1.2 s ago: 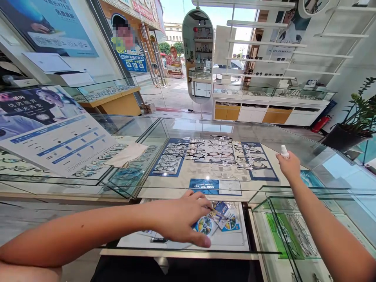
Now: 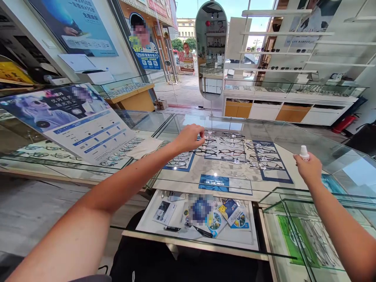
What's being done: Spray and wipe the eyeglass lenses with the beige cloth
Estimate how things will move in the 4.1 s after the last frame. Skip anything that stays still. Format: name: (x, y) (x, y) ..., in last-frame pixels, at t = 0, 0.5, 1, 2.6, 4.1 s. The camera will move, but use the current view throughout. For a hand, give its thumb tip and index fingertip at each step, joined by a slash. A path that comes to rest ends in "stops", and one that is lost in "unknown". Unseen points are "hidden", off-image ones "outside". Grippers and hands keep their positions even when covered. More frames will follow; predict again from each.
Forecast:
dark round-framed eyeglasses: hidden (177, 166) (180, 164) (179, 184) (172, 151)
left hand: (204, 138)/(202, 139) (174, 188)/(174, 187) (175, 167)/(178, 164) (174, 186)/(176, 187) (172, 152)/(174, 149)

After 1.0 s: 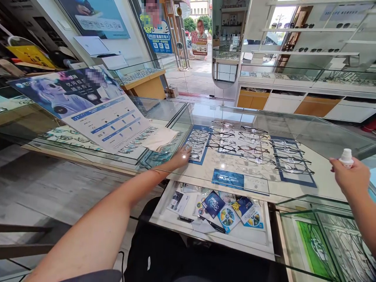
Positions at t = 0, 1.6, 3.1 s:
dark round-framed eyeglasses: (193, 156) (193, 177) (188, 143)
left hand: (188, 158)/(191, 155) (188, 178)/(190, 179) (188, 144)/(190, 141)

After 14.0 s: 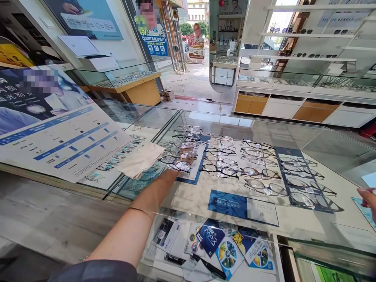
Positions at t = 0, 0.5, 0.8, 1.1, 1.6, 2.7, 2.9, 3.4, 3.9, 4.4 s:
small spray bottle: hidden hidden outside outside (373, 187) outside outside outside outside outside
white drawer with brochures: (211, 249) (211, 249) (211, 249) (211, 249) (211, 249) (211, 249) (211, 249) (211, 249) (208, 247) (207, 233)
black-framed eyeglasses: hidden hidden hidden (203, 179) (221, 239) (193, 123) stops

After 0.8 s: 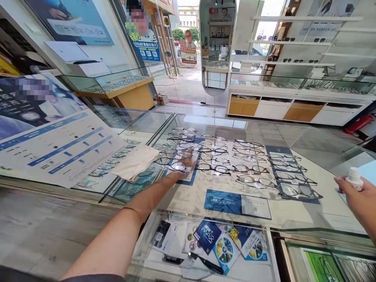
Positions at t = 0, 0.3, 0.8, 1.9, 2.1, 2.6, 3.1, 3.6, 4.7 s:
small spray bottle: (354, 179) (353, 178) (348, 176) (368, 181) (372, 182) outside outside (369, 184) (361, 177)
white drawer with brochures: (209, 247) (209, 247) (209, 247) (209, 247) (209, 247) (209, 247) (205, 245) (204, 231) (203, 214)
black-framed eyeglasses: hidden (199, 179) (214, 226) (187, 125) stops

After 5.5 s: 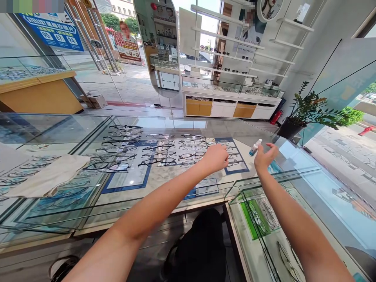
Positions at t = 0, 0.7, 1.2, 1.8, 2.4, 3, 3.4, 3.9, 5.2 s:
thin-rimmed eyeglasses with tag: (230, 162) (176, 124) (166, 126) (170, 126) (172, 125) (179, 125) (179, 124) (172, 123) (318, 91)
left hand: (226, 162)/(224, 164) (170, 124)/(169, 127) (154, 124)/(156, 127) (158, 128)/(161, 130) (162, 131)/(163, 128) (168, 135)/(170, 131) (164, 131)/(165, 128) (156, 125)/(156, 122) (261, 152)/(254, 144)
right hand: (261, 146)/(266, 146) (202, 143)/(205, 137) (159, 131)/(162, 128) (159, 132)/(164, 136) (168, 127)/(173, 130) (174, 128)/(189, 120) (182, 130)/(187, 120) (180, 132)/(177, 125) (296, 95)/(287, 96)

